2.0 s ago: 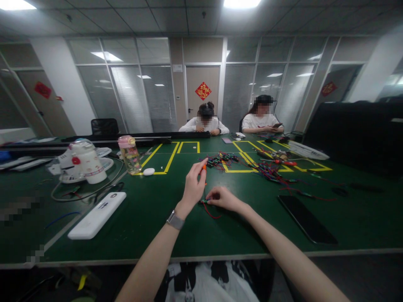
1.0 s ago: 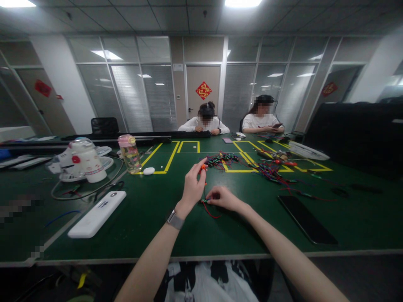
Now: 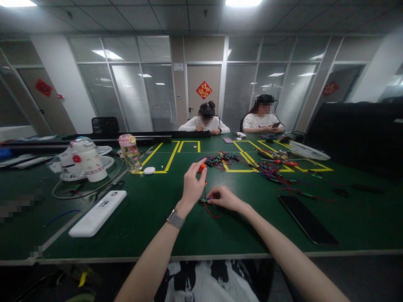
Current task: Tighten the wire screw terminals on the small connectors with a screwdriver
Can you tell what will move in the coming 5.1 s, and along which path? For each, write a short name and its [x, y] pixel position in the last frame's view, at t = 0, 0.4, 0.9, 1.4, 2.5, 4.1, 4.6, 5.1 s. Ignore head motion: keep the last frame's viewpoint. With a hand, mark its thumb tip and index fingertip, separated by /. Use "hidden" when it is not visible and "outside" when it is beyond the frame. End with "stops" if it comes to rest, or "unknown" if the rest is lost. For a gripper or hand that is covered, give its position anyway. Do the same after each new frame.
orange-handled screwdriver: [204, 176] [206, 177] [206, 177] [206, 178] [205, 178] hidden [202, 191] [203, 192]

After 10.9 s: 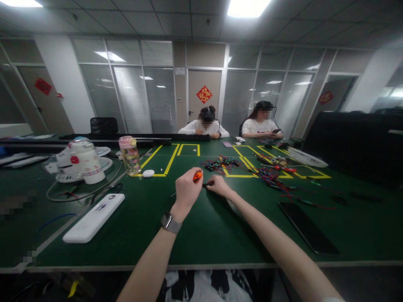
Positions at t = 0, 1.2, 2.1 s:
orange-handled screwdriver: [196, 178] [227, 213] [231, 218]
small green wired connector: [207, 185] [208, 166] hidden
left hand: [200, 174]/[202, 173] [232, 204]/[233, 208] [238, 209]/[238, 211]
right hand: [208, 186]/[207, 185] [211, 168]/[213, 167] [221, 162]/[219, 161]

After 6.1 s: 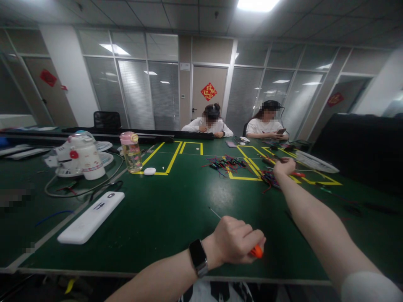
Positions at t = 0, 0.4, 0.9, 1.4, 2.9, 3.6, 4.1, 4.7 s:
orange-handled screwdriver: [251, 247] [251, 247] [247, 242] [215, 187] [201, 177] [201, 178] [202, 182] [199, 182]
small green wired connector: hidden [260, 156] [212, 175] hidden [197, 206] stops
left hand: [262, 241]/[255, 241] [262, 241]/[254, 242] [257, 233]/[247, 239] [219, 191]/[221, 177] [206, 172]/[203, 165] [206, 174]/[207, 169] [207, 174]/[209, 172] [206, 172]/[203, 173]
right hand: [278, 161]/[281, 157] [259, 159]/[258, 156] [214, 176]/[215, 175] unknown

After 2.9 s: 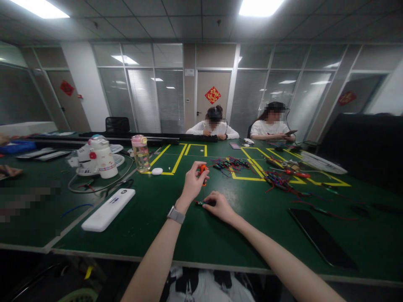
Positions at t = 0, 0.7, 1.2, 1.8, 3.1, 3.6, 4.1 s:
orange-handled screwdriver: [204, 175] [204, 176] [205, 180] [203, 179] [201, 183] stops
left hand: [209, 170]/[206, 165] [209, 172]/[210, 168] [210, 172]/[211, 171] [209, 171]/[206, 172] [210, 171]/[206, 172] [208, 172]/[213, 171] [203, 170]/[208, 158]

